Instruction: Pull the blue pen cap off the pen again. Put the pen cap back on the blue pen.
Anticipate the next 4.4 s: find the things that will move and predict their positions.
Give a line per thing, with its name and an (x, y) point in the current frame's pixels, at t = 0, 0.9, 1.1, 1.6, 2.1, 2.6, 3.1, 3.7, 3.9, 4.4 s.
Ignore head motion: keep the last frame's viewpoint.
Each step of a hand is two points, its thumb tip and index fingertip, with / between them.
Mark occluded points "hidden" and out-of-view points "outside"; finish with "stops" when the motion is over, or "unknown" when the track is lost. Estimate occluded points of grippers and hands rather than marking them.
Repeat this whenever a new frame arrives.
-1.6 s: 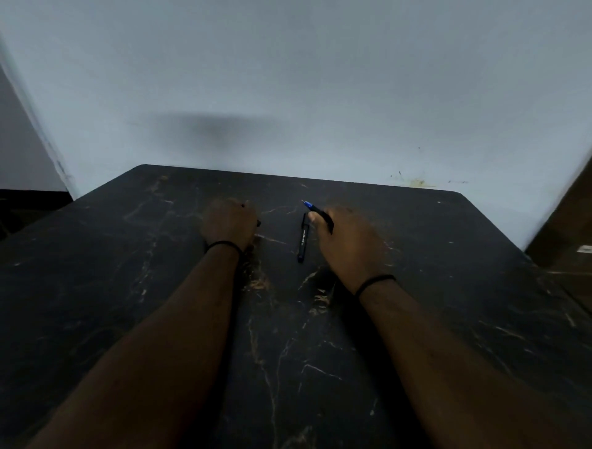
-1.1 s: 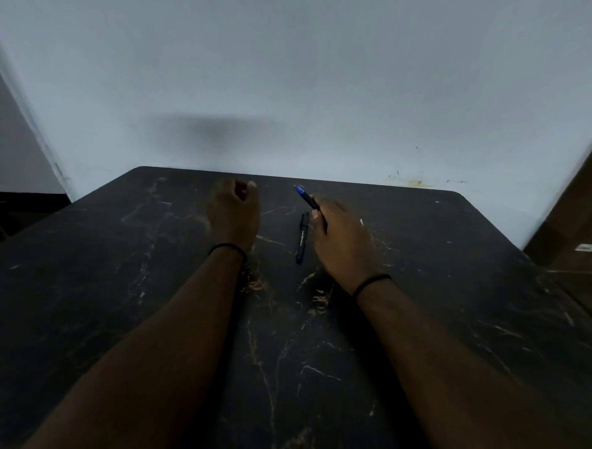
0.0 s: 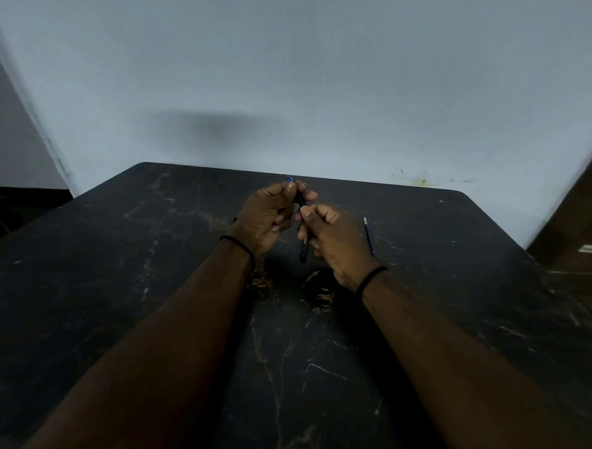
black pen barrel: (305, 208) (308, 213) (313, 216) (314, 217) (314, 217) (317, 219) (325, 224) (330, 223) (331, 222) (345, 217)
blue ink refill: hidden hidden hidden hidden hidden hidden (304, 208) (310, 203) (311, 202) (363, 174)
left hand: (295, 187)/(305, 192) (293, 190)/(301, 192) (295, 190)/(302, 193) (297, 192)/(305, 198) (297, 193)/(305, 197) (297, 191)/(305, 196) (286, 185)/(293, 193) (280, 208)/(268, 226) (275, 217)/(262, 223) (336, 220)/(339, 201)
right hand: (305, 209)/(297, 219) (316, 203)/(303, 221) (303, 216)/(313, 216) (302, 217)/(315, 211) (304, 215)/(311, 216) (304, 216)/(312, 216) (313, 218)/(317, 225) (319, 214)/(325, 220) (319, 213)/(324, 221) (357, 187)/(359, 186)

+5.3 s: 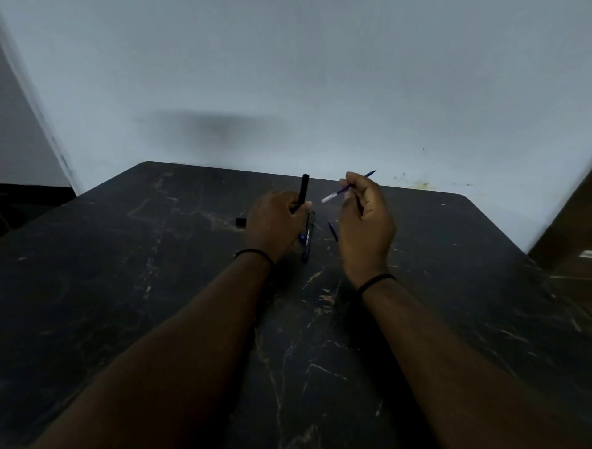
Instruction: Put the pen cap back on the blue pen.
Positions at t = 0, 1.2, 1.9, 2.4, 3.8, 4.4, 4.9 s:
blue ink refill: (349, 187) (376, 228) (371, 231) (372, 233) hidden hidden hidden
blue ink refill: (334, 233) (334, 233) (334, 233) (334, 233) (334, 233) (332, 235) (348, 195)
right hand: (350, 194)/(346, 178) (376, 225)/(381, 238) (371, 226)/(375, 244) (380, 235)/(376, 245) (366, 215)/(368, 227) (338, 234)/(348, 237) (343, 204)/(352, 195)

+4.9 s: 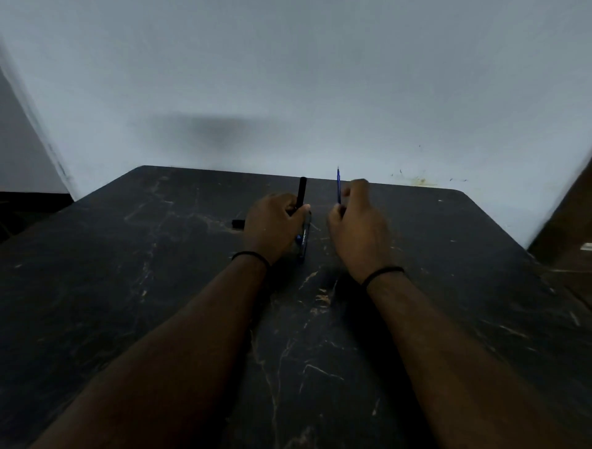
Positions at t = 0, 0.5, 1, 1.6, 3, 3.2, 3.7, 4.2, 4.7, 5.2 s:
black pen barrel: (301, 194) (307, 203) (312, 204) (343, 199) (328, 216) (325, 220) stops
blue pen tip section: (299, 240) (299, 240) (299, 240) (299, 240) (274, 193) (274, 193) (271, 194) (275, 195) (272, 195) (280, 194)
blue ink refill: (339, 194) (345, 187) (345, 178) (351, 168) (307, 199) (304, 204) (297, 212) (296, 212) (296, 210) (302, 208)
left hand: (307, 205)/(300, 215) (307, 208)/(304, 206) (313, 208)/(311, 204) (273, 185)/(268, 213) (272, 195)/(277, 197) (271, 198)/(280, 194) (272, 196)/(278, 197) (277, 197)/(281, 198) (274, 197)/(278, 197) (282, 193)/(284, 199)
right hand: (338, 203)/(346, 193) (338, 187)/(347, 181) (328, 190)/(339, 181) (345, 189)/(348, 191) (319, 210)/(324, 214) (316, 215)/(320, 219) (312, 222)/(315, 222) (312, 221)/(315, 222) (312, 221)/(315, 222) (314, 219)/(320, 218)

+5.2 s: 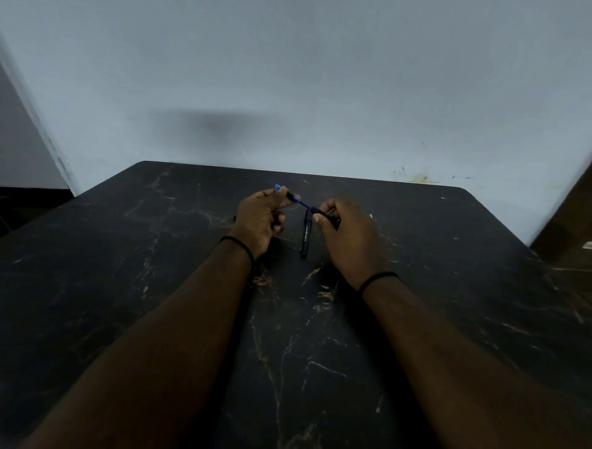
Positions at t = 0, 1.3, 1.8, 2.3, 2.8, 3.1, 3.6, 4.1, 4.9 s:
blue pen tip section: (283, 191) (298, 198) (298, 197) (295, 198) (296, 199) (297, 200) (296, 199) (296, 198) (291, 197)
left hand: (285, 190)/(287, 195) (301, 199)/(304, 204) (300, 198)/(303, 202) (302, 199)/(302, 201) (301, 203)/(304, 200) (300, 203)/(305, 199) (300, 203)/(305, 199) (299, 203)/(304, 199) (298, 198)/(301, 201)
right hand: (317, 216)/(323, 215) (315, 211)/(323, 212) (314, 221)/(322, 218) (316, 219)/(324, 216) (320, 215)/(324, 228) (317, 221)/(324, 225) (320, 215)/(319, 228) (313, 218)/(319, 217) (312, 218)/(313, 230)

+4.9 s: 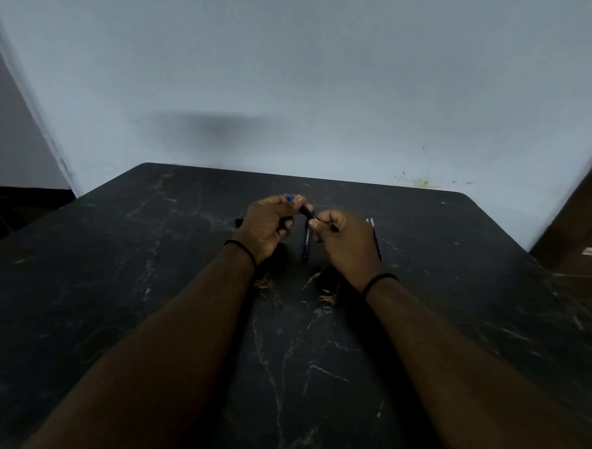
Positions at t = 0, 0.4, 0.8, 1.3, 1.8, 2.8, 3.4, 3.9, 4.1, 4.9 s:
black pen cap: (240, 222) (240, 222) (240, 222) hidden hidden (272, 204) (275, 199) (277, 198) (285, 202) (291, 209)
left hand: (300, 202)/(303, 204) (300, 194)/(303, 204) (298, 195)/(302, 204) (249, 198)/(231, 206) (263, 213)/(248, 218) (270, 207)/(270, 205) (271, 194)/(271, 194) (275, 196)/(274, 195) (282, 192)/(281, 198) (284, 195)/(290, 207)
right hand: (314, 222)/(314, 234) (316, 220)/(315, 218) (315, 220)/(315, 230) (325, 216)/(323, 217) (322, 220)/(320, 225) (321, 221)/(319, 223) (319, 223)/(316, 223) (317, 223)/(317, 228) (319, 222)/(316, 224) (322, 221)/(318, 223)

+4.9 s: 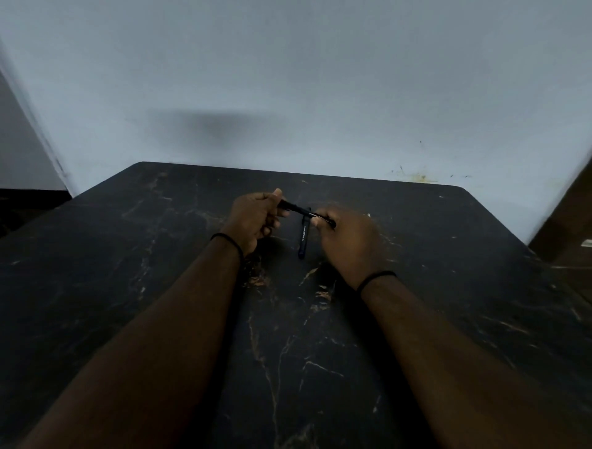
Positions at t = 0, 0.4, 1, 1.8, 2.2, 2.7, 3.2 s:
black pen barrel: (318, 217) (319, 218) (318, 217) (331, 215) (325, 227) (317, 228) (316, 228)
black pen cap: (286, 206) (289, 206) (289, 208) (320, 199) (319, 218) stops
left hand: (279, 191)/(285, 203) (283, 195)/(290, 204) (284, 195)/(288, 207) (281, 188)/(286, 209) (296, 203)/(290, 218) stops
right hand: (317, 217)/(314, 219) (317, 218)/(314, 223) (318, 217)/(313, 222) (329, 215)/(334, 229) (329, 226)/(332, 230) (322, 222)/(326, 227) (316, 219)/(326, 227)

